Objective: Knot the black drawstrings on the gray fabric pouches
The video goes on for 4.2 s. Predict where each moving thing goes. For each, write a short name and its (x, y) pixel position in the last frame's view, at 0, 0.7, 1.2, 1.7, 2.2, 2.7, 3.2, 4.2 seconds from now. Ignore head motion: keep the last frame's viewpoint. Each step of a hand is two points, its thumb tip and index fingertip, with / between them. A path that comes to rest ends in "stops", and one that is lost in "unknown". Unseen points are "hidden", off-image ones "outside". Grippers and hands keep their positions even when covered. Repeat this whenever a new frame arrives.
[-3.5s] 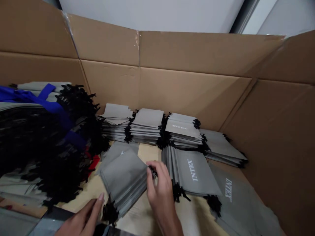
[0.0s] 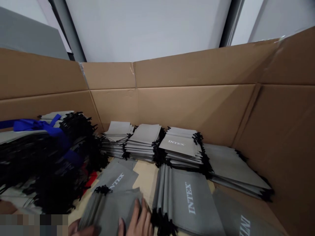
stack of gray drawstring pouches: (113, 211) (120, 204) (125, 199) (122, 186) (118, 189) stops

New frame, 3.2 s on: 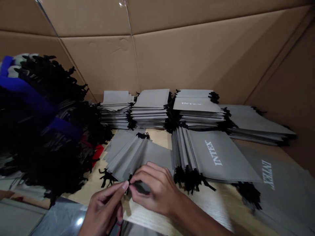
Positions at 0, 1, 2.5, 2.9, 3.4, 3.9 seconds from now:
gray pouch with black drawstring: (155, 164) (153, 167) (155, 171) (156, 170) stops
left hand: (129, 183)/(127, 203) (126, 198)/(122, 190) (129, 212)/(116, 204) (132, 198)/(117, 199) (130, 191)/(119, 197) (128, 201)/(124, 192)
right hand: (133, 184)/(131, 185) (140, 199)/(132, 199) (143, 212)/(133, 208) (141, 207)/(134, 204) (138, 203)/(135, 199) (132, 202)/(127, 196)

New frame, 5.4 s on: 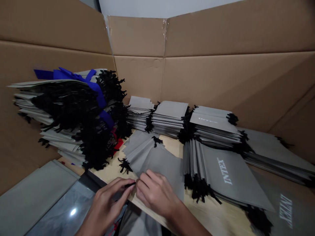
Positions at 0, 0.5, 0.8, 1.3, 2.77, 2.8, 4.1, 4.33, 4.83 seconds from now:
left hand: (130, 187)/(135, 183) (130, 187)/(133, 182) (129, 188)/(131, 186) (129, 189)/(131, 183) (119, 161)/(120, 160) (119, 160)/(121, 159) (130, 181)/(133, 181) (135, 190)/(137, 187) (135, 191)/(137, 186)
right hand: (134, 184)/(139, 189) (134, 183)/(137, 183) (135, 185)/(136, 190) (138, 183)/(138, 189) (139, 175)/(137, 175) (138, 175)/(136, 174) (147, 179)/(140, 176) (145, 198)/(139, 198) (141, 201)/(137, 199)

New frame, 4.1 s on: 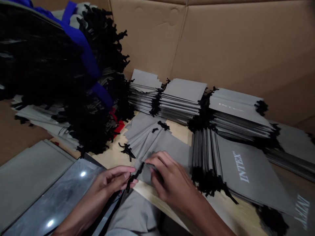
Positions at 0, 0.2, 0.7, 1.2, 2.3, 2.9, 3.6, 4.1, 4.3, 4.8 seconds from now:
gray pouch with black drawstring: (170, 152) (169, 159) stops
left hand: (132, 171)/(135, 169) (137, 181)/(139, 175) (137, 183)/(138, 174) (140, 183)/(138, 177) (141, 186)/(137, 174) (140, 190)/(144, 186) (146, 191)/(145, 188) (142, 187)/(142, 188) (141, 187)/(142, 188) (144, 190)/(144, 190)
right hand: (152, 170)/(143, 166) (148, 191)/(142, 191) (144, 195)/(139, 193) (144, 190)/(141, 190) (150, 195)/(146, 193) (152, 195)/(149, 193) (156, 197)/(157, 192) (155, 196)/(155, 191) (156, 196)/(155, 191) (156, 196)/(156, 195)

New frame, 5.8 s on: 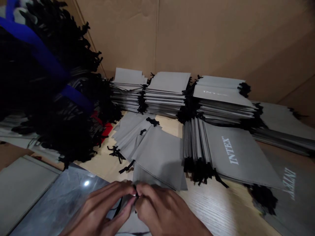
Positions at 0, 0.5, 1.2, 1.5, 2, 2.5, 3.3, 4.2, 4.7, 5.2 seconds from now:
gray pouch with black drawstring: (147, 177) (148, 176) (145, 176) (146, 175) (144, 173) (144, 171) (142, 171) (145, 172) (140, 168) (142, 170)
left hand: (132, 201)/(140, 191) (132, 201)/(135, 198) (128, 198)/(133, 198) (131, 200)/(135, 199) (133, 202)/(138, 194) (128, 195)/(135, 193) (124, 197)/(130, 191) (134, 190)/(134, 192) (122, 183)/(123, 190) (126, 188)/(122, 195)
right hand: (139, 207)/(136, 203) (134, 215)/(132, 202) (143, 201)/(136, 206) (139, 202)/(133, 203) (137, 198)/(134, 198) (143, 198)/(139, 203) (139, 200)/(142, 200) (141, 203)/(135, 206) (138, 188)/(134, 185) (137, 192)/(134, 193)

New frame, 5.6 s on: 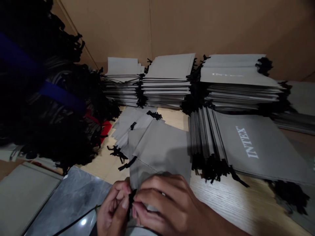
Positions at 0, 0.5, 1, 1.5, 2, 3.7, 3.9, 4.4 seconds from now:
gray pouch with black drawstring: (145, 172) (145, 171) (145, 171) (145, 173) (146, 175) (144, 167) (144, 161) (145, 165)
left hand: (127, 194)/(125, 194) (129, 192)/(128, 191) (132, 194)/(131, 194) (127, 203)/(135, 205) (128, 206)/(133, 209) (138, 197)/(138, 187) (139, 181)/(139, 180) (129, 196)/(134, 192)
right hand: (137, 201)/(136, 201) (143, 196)/(138, 197) (144, 197)/(138, 191) (140, 206)/(142, 200) (144, 207)/(147, 206) (148, 187)/(142, 183) (150, 189)/(143, 181) (154, 190)/(142, 189)

